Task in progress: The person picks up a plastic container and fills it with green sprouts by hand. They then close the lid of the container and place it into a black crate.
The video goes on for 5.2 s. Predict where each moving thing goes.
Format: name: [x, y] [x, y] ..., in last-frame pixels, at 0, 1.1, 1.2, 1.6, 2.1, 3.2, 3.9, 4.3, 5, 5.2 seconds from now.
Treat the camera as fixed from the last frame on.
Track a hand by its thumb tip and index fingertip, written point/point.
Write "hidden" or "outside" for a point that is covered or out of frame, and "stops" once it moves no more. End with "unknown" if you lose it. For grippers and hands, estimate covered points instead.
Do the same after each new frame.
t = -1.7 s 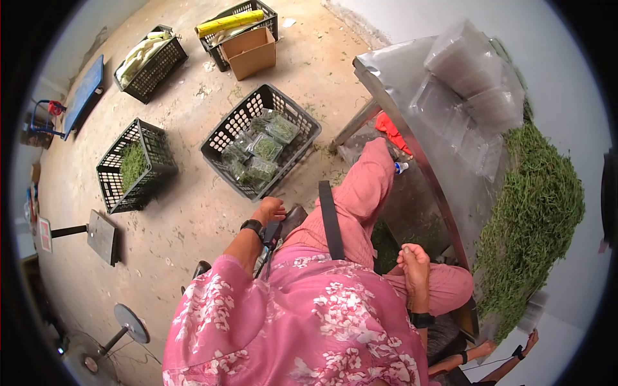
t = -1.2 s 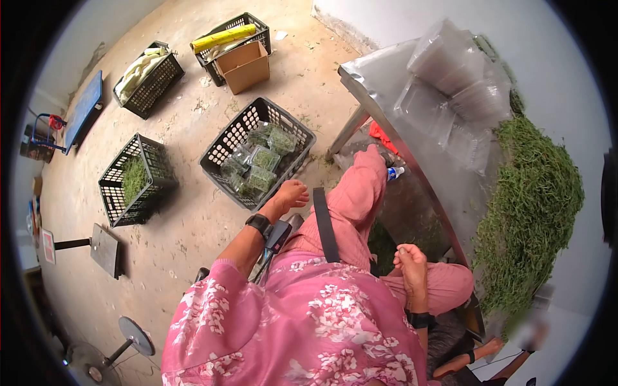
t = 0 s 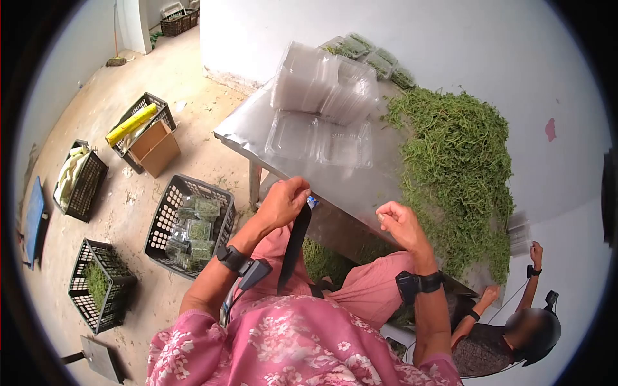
clear plastic clamshell container: [319, 141] [325, 141] [336, 147] [356, 159] [358, 163] [357, 167] [354, 166] [356, 166] [357, 161] [357, 160]
handful of green sprouts: hidden hidden hidden hidden hidden [453, 184] [446, 192] [459, 191] [391, 178] [391, 177]
left hand: [307, 192]/[306, 189] [335, 178]/[335, 174] [338, 180]/[336, 175] [352, 163]/[349, 171] [359, 181]/[358, 183] [363, 183]/[361, 184] [361, 182]/[359, 184] [363, 184]/[360, 186] stops
right hand: [380, 216]/[378, 215] [359, 173]/[364, 169] [369, 178]/[374, 174] [386, 199]/[390, 196] [414, 189]/[418, 181] [449, 185]/[452, 180] [442, 195]/[445, 188] [456, 191]/[461, 182] [400, 182]/[407, 169] [399, 188]/[402, 177]

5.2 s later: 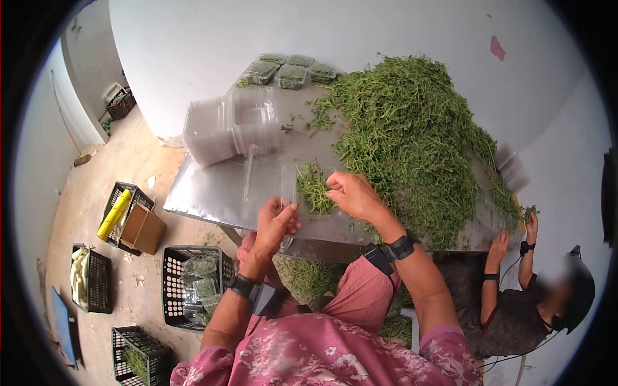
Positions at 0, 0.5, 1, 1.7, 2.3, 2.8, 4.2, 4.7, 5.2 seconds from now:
right hand: [330, 194]/[330, 181] [324, 185]/[320, 176] [329, 175]/[331, 171] [317, 196]/[319, 195] [309, 175]/[305, 173] [328, 172]/[328, 171] [304, 183]/[303, 183] [318, 164]/[316, 161] [318, 200]/[316, 197]

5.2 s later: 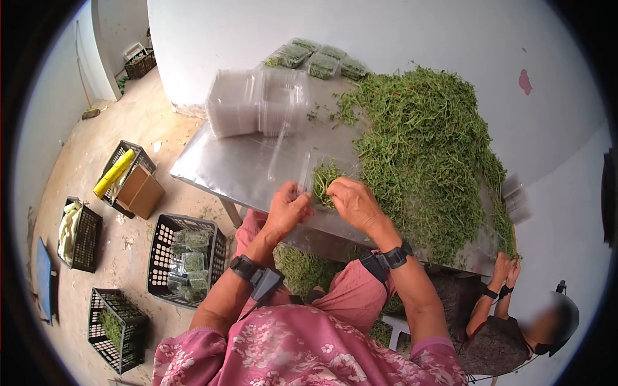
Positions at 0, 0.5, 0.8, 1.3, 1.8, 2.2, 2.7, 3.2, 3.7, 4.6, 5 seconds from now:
handful of green sprouts: hidden hidden hidden hidden hidden hidden hidden hidden [402, 187] [362, 161] [330, 179]
right hand: [335, 193]/[334, 189] [323, 198]/[320, 198] [325, 186]/[321, 185] [325, 201]/[326, 199] [335, 166]/[334, 170] [337, 171]/[343, 165] [340, 195]/[333, 195] [378, 180]/[389, 166] [398, 190]/[404, 181] [358, 162]/[364, 156] [337, 185]/[345, 169]

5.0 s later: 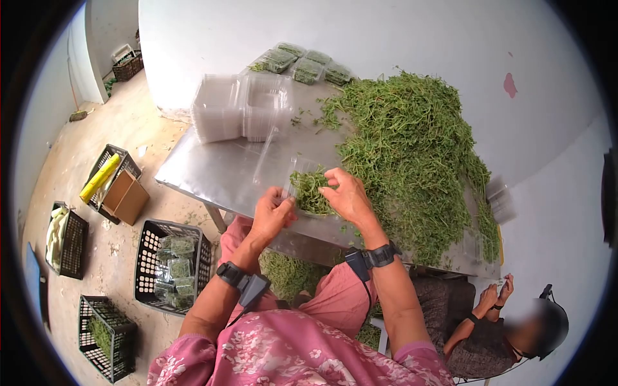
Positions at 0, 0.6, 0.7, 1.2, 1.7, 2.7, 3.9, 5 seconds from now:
right hand: [321, 190]/[328, 174] [324, 175]/[325, 172] [318, 182]/[320, 178] [307, 183]/[311, 176] [318, 178]/[321, 169] [336, 215]/[340, 208] [310, 205]/[312, 197] [320, 180]/[322, 179]

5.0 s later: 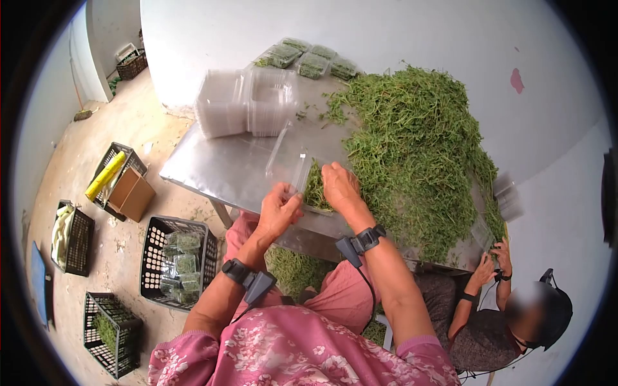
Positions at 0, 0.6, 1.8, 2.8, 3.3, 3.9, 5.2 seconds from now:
handful of green sprouts: hidden hidden [391, 173] [332, 184] [320, 185] [318, 182] [326, 186]
right hand: [326, 175]/[327, 174] [325, 181]/[322, 181] [390, 179]/[395, 174] [338, 184]/[342, 179] [324, 197]/[329, 187] [320, 193]/[322, 187] [360, 188]/[368, 184]

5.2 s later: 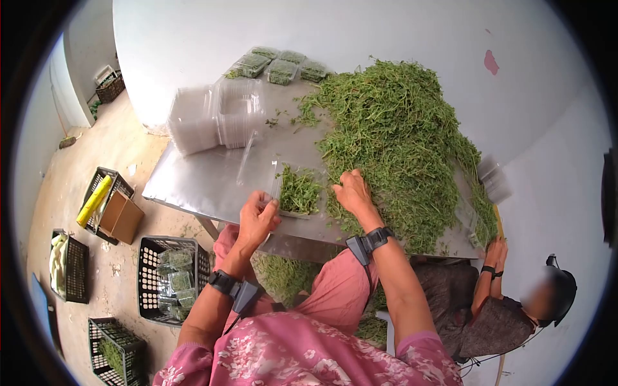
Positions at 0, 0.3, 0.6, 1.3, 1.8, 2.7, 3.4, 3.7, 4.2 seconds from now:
handful of green sprouts: hidden hidden hidden hidden [360, 166] [368, 162] [309, 185] [303, 186] [302, 186]
right hand: [336, 188]/[345, 183] [348, 175]/[350, 175] [341, 163]/[353, 149] [348, 172]/[348, 165] [344, 175]/[357, 170] [364, 164]/[371, 160] [312, 193]/[321, 177] [315, 191]/[315, 179] [313, 188]/[312, 181]

